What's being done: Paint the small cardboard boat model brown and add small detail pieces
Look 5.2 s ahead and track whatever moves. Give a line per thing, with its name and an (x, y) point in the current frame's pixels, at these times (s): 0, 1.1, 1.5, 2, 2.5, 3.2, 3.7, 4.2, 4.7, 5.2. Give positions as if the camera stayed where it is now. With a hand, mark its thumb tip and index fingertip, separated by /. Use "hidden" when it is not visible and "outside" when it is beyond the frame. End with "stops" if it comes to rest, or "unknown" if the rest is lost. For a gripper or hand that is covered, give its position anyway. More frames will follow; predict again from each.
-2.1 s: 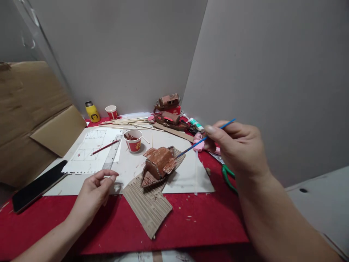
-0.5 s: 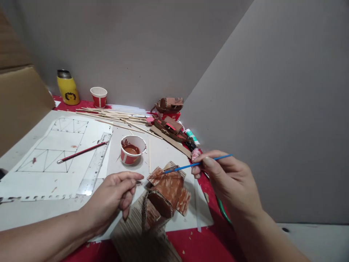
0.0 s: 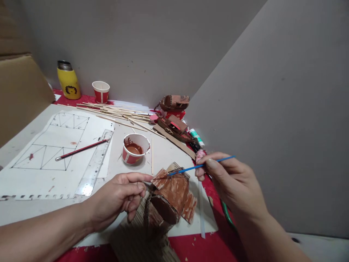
blue paintbrush: (198, 167) (192, 161) (189, 159) (191, 158) (188, 158) (187, 160) (188, 159) (195, 159) (197, 156) (198, 154)
left hand: (147, 188)/(154, 180) (149, 189)/(156, 183) (150, 188)/(156, 183) (150, 187)/(156, 183) (151, 187)/(156, 184) (151, 188)/(155, 184) stops
right hand: (208, 161)/(200, 163) (203, 153)/(196, 157) (199, 151)/(194, 155) (199, 150)/(193, 153) (194, 148)/(191, 154) (195, 148)/(191, 154) (197, 149)/(192, 155) (203, 147)/(198, 154) (206, 146)/(201, 151) (209, 142)/(205, 148)

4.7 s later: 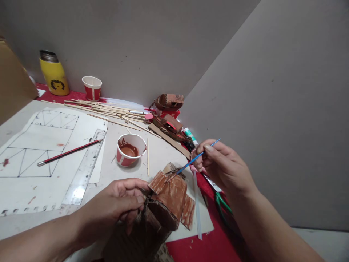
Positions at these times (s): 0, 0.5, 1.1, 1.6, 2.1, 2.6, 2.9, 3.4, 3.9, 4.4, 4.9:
blue paintbrush: (195, 158) (196, 155) (192, 158) (191, 161) (209, 165) (223, 186) (235, 195) (269, 207) (292, 218) (293, 226) (288, 233)
left hand: (148, 195)/(152, 193) (147, 195)/(151, 191) (147, 195)/(151, 189) (147, 195)/(152, 190) (146, 195)/(151, 190) (145, 194)/(148, 187) (146, 192)/(148, 188) (145, 190)/(145, 194) (149, 189)/(146, 194) (151, 186)/(141, 202) (152, 191)/(144, 203)
right hand: (204, 147)/(199, 152) (208, 143)/(202, 149) (203, 147)/(198, 151) (202, 152)/(195, 156) (225, 157)/(217, 159) (242, 180)/(231, 180) (247, 194)/(238, 191) (270, 208)/(264, 203) (283, 218)/(291, 216) (290, 222)/(294, 222) (290, 228)/(283, 229)

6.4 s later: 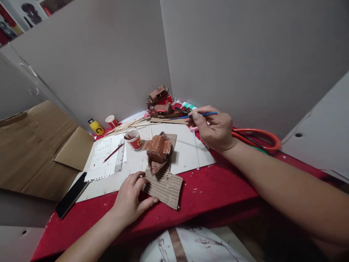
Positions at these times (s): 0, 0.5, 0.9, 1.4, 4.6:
blue paintbrush: (195, 116) (193, 118) (193, 121) (190, 120) (197, 126)
paper cup of brown paint: (134, 140) (134, 140) (134, 140) (133, 140) (131, 158)
corrugated cardboard mat: (164, 184) (166, 177) stops
left hand: (155, 198)/(149, 184) (162, 191)/(150, 187) (140, 178)/(136, 180) (135, 143)/(118, 129) (135, 162)/(123, 150)
right hand: (193, 116)/(188, 117) (192, 117)/(187, 119) (192, 120)/(187, 118) (190, 120)/(186, 119) (195, 132)/(194, 130)

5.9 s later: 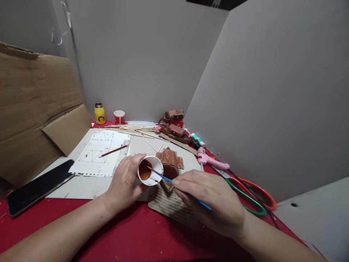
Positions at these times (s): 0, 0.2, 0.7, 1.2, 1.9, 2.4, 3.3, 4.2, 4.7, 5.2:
blue paintbrush: (177, 186) (182, 185) (198, 158) (226, 165) (225, 165) (218, 164) (220, 164) (226, 175) (220, 174) (228, 186)
paper cup of brown paint: (150, 171) (148, 170) (144, 164) (139, 161) (138, 161) (139, 161) (139, 162) stops
left hand: (148, 177)/(148, 158) (148, 177)/(146, 156) (146, 174)/(141, 152) (147, 168)/(136, 149) (146, 168)/(135, 149) (146, 168)/(135, 149) (145, 168)/(137, 151) (146, 170)/(137, 152) stops
right hand: (179, 190)/(169, 188) (187, 190)/(177, 190) (211, 153)/(206, 158) (235, 164)/(228, 165) (228, 166)/(224, 166) (222, 163)/(215, 166) (223, 165)/(217, 166) (227, 177)/(223, 176) (223, 177)/(217, 176) (229, 186)/(225, 185)

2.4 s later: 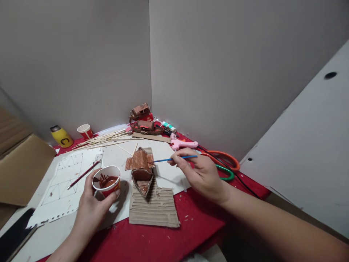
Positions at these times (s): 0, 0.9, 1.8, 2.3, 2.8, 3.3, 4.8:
blue paintbrush: (173, 159) (174, 158) (180, 170) (174, 171) (183, 181) (178, 198) (153, 152)
left hand: (117, 187)/(102, 169) (116, 187)/(104, 171) (117, 188)/(104, 172) (118, 188)/(104, 172) (118, 190)/(105, 172) (116, 196)/(106, 173) (116, 196)/(106, 173)
right hand: (176, 157)/(172, 162) (177, 159)/(172, 161) (182, 171)/(177, 173) (177, 173)/(172, 175) (185, 179)/(179, 182) (179, 199)/(169, 196) (156, 152)/(154, 153)

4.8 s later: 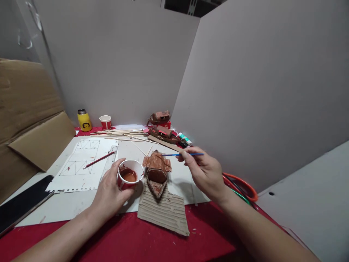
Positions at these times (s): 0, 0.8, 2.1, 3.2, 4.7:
blue paintbrush: (181, 154) (168, 160) (186, 168) (200, 157) (193, 159)
paper cup of brown paint: (130, 175) (131, 175) (131, 175) (127, 168) (126, 169)
left hand: (131, 185)/(126, 161) (131, 186)/(128, 162) (133, 185)/(127, 161) (135, 181)/(125, 158) (134, 178)/(123, 158)
right hand: (184, 155)/(180, 156) (168, 157)/(165, 162) (190, 166)/(184, 168) (205, 152)/(201, 157) (199, 152)/(189, 159)

